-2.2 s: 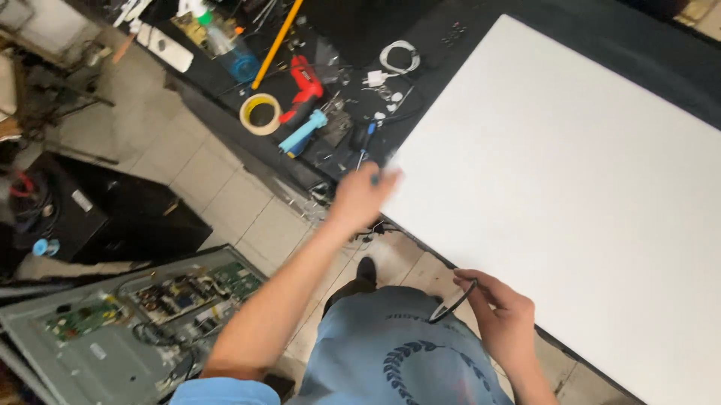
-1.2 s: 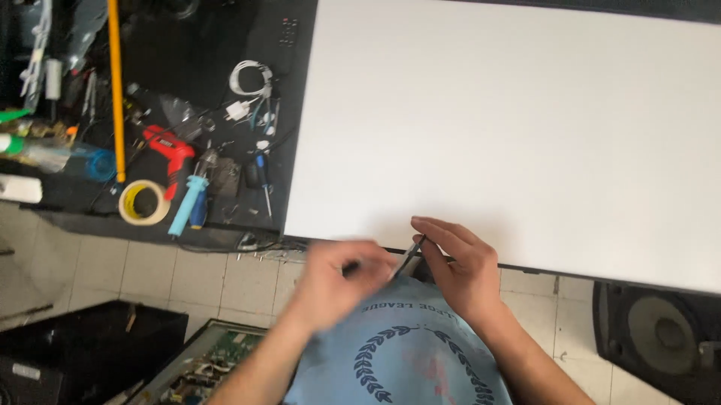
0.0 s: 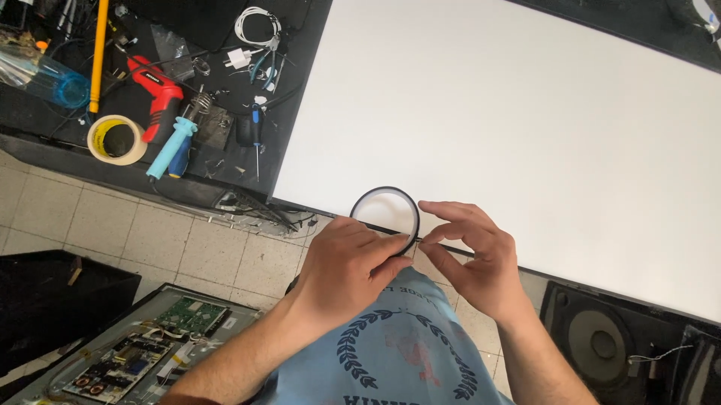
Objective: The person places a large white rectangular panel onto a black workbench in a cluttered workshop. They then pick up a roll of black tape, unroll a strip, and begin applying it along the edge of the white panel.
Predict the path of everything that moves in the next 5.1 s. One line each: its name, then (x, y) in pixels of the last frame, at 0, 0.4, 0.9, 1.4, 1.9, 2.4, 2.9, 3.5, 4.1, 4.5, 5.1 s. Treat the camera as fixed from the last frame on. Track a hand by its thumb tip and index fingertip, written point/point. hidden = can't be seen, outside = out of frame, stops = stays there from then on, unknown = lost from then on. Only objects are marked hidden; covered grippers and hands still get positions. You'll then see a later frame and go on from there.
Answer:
thin roll of black tape: (384, 220) (356, 240) (320, 202) (334, 51) (337, 5) (326, 8) (316, 12) (316, 15) (318, 23) (318, 17) outside
left hand: (405, 257)/(410, 240) (374, 236)/(379, 219) (321, 196)/(332, 200) (342, 35)/(343, 44) outside outside (325, 37)/(339, 16) (325, 41)/(338, 21) (325, 40)/(338, 22) (325, 32)/(338, 20) outside
right hand: (426, 246)/(425, 240) (405, 226)/(403, 219) (358, 183)/(359, 166) (355, 26)/(356, 9) outside outside outside outside outside outside outside

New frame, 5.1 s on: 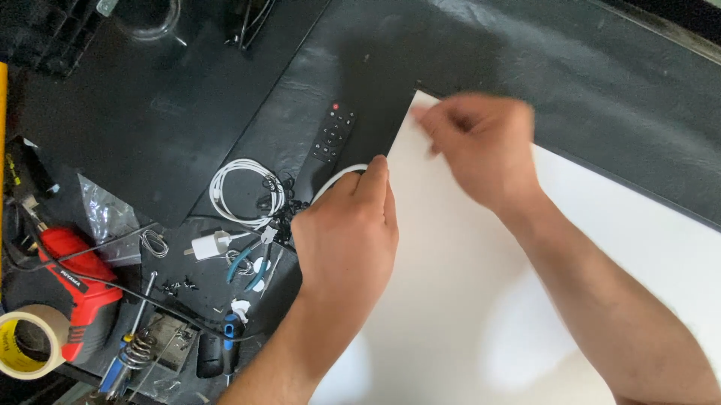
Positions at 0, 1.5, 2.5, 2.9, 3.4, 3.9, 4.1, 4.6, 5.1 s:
right hand: (414, 111)/(422, 139) (395, 119)/(401, 144) (395, 119)/(402, 143) (396, 120)/(400, 142) (397, 115)/(400, 139) (401, 116)/(398, 129) (402, 116)/(398, 131) (409, 116)/(407, 131) (407, 113)/(404, 132)

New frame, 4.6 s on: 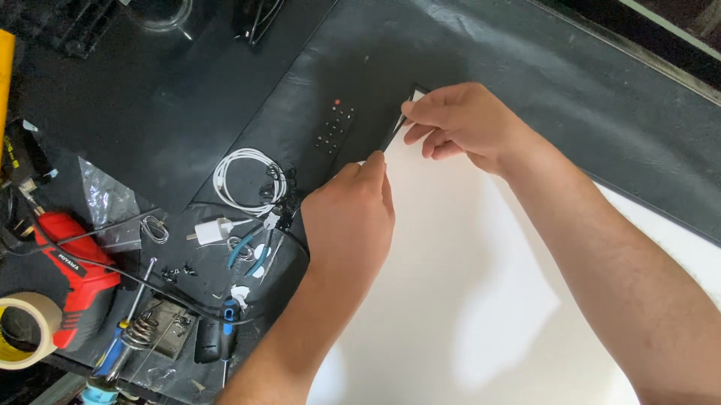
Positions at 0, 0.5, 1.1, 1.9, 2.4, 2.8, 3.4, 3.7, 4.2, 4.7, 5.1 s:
thin roll of black tape: (351, 186) (354, 185) (353, 184) (350, 165) (357, 173) (347, 173) (368, 173) (360, 174) (358, 168) (350, 175) (357, 171)
left hand: (376, 174)/(374, 164) (383, 172)/(381, 160) (379, 168)/(380, 165) (378, 152)/(374, 136) (390, 180)/(389, 163) (373, 190)/(377, 151) (401, 158)/(393, 159) (380, 157)/(378, 165) (386, 144)/(381, 155) (384, 151)/(383, 158) (383, 152)/(377, 152)
right hand: (409, 112)/(405, 126) (407, 110)/(402, 127) (412, 100)/(415, 119) (410, 88)/(415, 112) (400, 109)/(393, 112) (400, 124)/(396, 86) (418, 107)/(406, 65) (414, 93)/(412, 85) (423, 86)/(416, 81) (430, 127)/(418, 111) (413, 116)/(414, 118)

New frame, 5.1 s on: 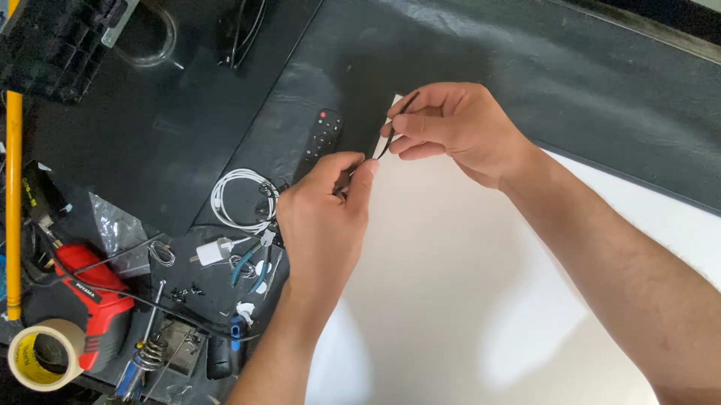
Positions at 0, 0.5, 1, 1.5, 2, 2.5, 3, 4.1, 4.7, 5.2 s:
thin roll of black tape: (344, 186) (332, 177) (355, 176) (364, 171) (364, 174) (364, 173) (358, 172) hidden (337, 192) (331, 192)
left hand: (367, 165)/(362, 165) (357, 153)/(364, 169) (368, 159)/(367, 174) (370, 154)/(367, 179) (370, 158)/(368, 175) (370, 154)/(368, 172) (370, 150)/(370, 164) (365, 169)/(375, 146) (363, 178)/(376, 152) (367, 180)/(374, 150)
right hand: (395, 125)/(397, 127) (394, 121)/(398, 126) (390, 110)/(391, 110) (391, 109)/(406, 74) (390, 110)/(406, 96) (403, 101)/(398, 99) (401, 101)/(397, 99) (433, 104)/(398, 95) stops

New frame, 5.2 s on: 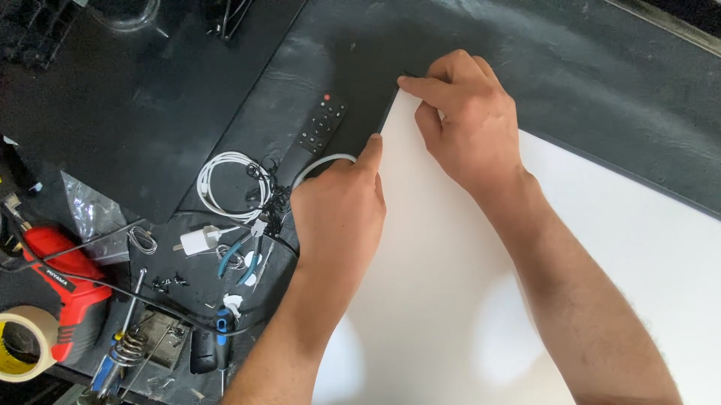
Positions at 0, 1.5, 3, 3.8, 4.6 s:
thin roll of black tape: (327, 183) (327, 185) (328, 205) stops
left hand: (365, 172)/(375, 140) (357, 181)/(374, 137) (362, 195)/(362, 166) (358, 204)/(365, 170) (356, 203)/(364, 172)
right hand: (442, 98)/(404, 82) (448, 102)/(403, 83) (443, 95)/(411, 82) (444, 92)/(411, 80) (422, 113)/(393, 107)

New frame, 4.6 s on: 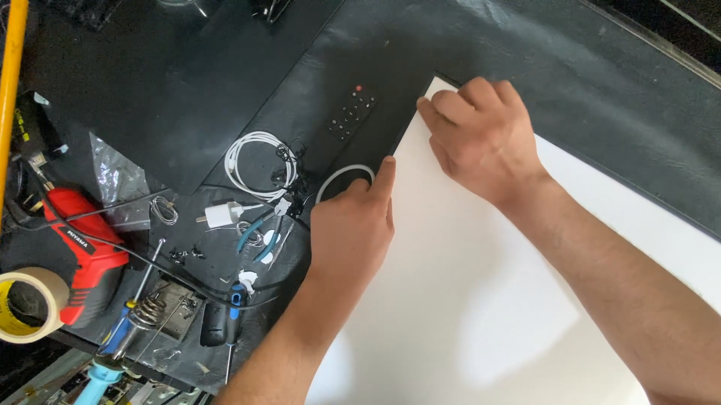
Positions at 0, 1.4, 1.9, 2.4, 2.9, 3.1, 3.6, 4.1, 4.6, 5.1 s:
thin roll of black tape: (347, 196) (322, 257) (322, 256) (321, 255) (320, 255) (320, 255) (316, 259) (314, 264) stops
left hand: (377, 192)/(389, 162) (358, 251)/(362, 226) (357, 252)/(360, 224) (356, 250)/(360, 224) (356, 248)/(360, 223) (356, 249)/(360, 224) (346, 253)/(350, 227) (344, 264)/(351, 231) (342, 267)/(350, 230) (340, 269)/(349, 235)
right hand: (451, 110)/(424, 102) (415, 155)/(397, 156) (407, 165)/(392, 166) (405, 163)/(392, 172) (402, 176)/(384, 182) (397, 182)/(383, 186) (379, 205)/(389, 206) (377, 207)/(388, 208) (371, 214)/(384, 216) (368, 221)/(381, 220)

